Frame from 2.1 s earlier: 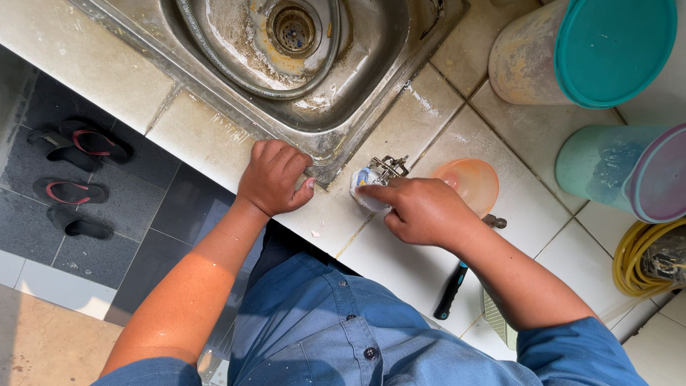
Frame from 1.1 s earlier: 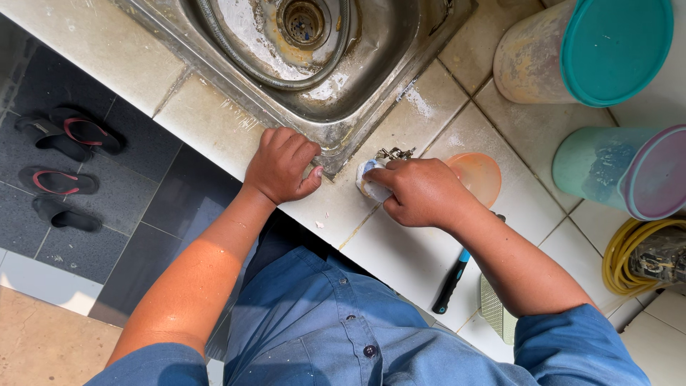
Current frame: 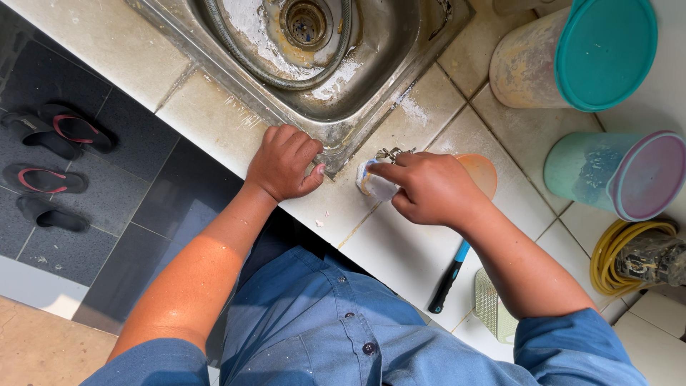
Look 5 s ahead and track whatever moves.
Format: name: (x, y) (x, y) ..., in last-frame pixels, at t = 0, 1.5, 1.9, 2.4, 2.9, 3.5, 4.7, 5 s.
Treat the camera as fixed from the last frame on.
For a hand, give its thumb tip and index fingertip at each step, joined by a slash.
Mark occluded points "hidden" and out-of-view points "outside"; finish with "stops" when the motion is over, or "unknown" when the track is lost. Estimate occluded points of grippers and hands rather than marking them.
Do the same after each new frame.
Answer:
right hand: (402, 196)/(371, 171) (394, 197)/(373, 174) (396, 198)/(373, 177) (396, 196)/(370, 175) (399, 201)/(374, 180) (403, 195)/(377, 168) (381, 230)/(387, 179) (380, 229)/(387, 178)

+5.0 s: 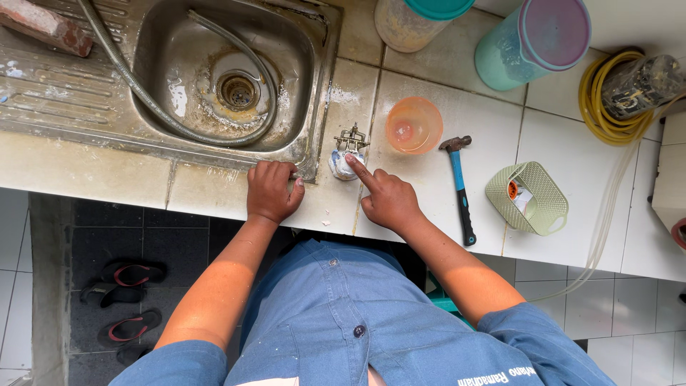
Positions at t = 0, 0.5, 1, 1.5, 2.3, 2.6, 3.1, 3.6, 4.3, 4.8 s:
right hand: (371, 199)/(348, 156) (373, 200)/(349, 153) (370, 188)/(353, 144) (368, 199)/(339, 156) (372, 198)/(351, 154) (365, 196)/(343, 154) (423, 129)/(413, 121) (409, 132)/(387, 127) (365, 198)/(346, 156) (367, 198)/(355, 151)

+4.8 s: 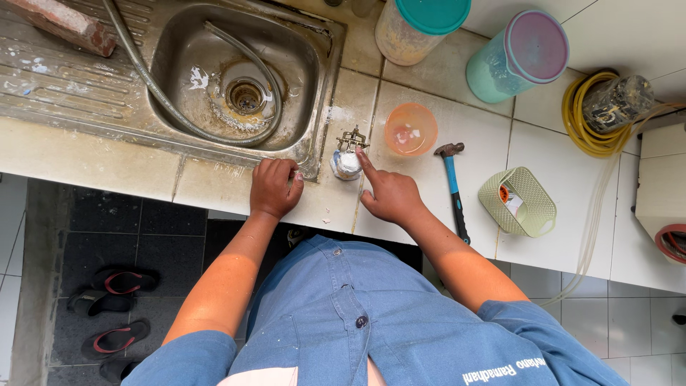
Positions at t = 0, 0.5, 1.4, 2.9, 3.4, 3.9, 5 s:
right hand: (366, 195)/(356, 150) (364, 205)/(355, 163) (358, 209)/(370, 160) (351, 215)/(369, 169) (341, 209)/(360, 166) (344, 204)/(347, 164) (346, 188)/(368, 152)

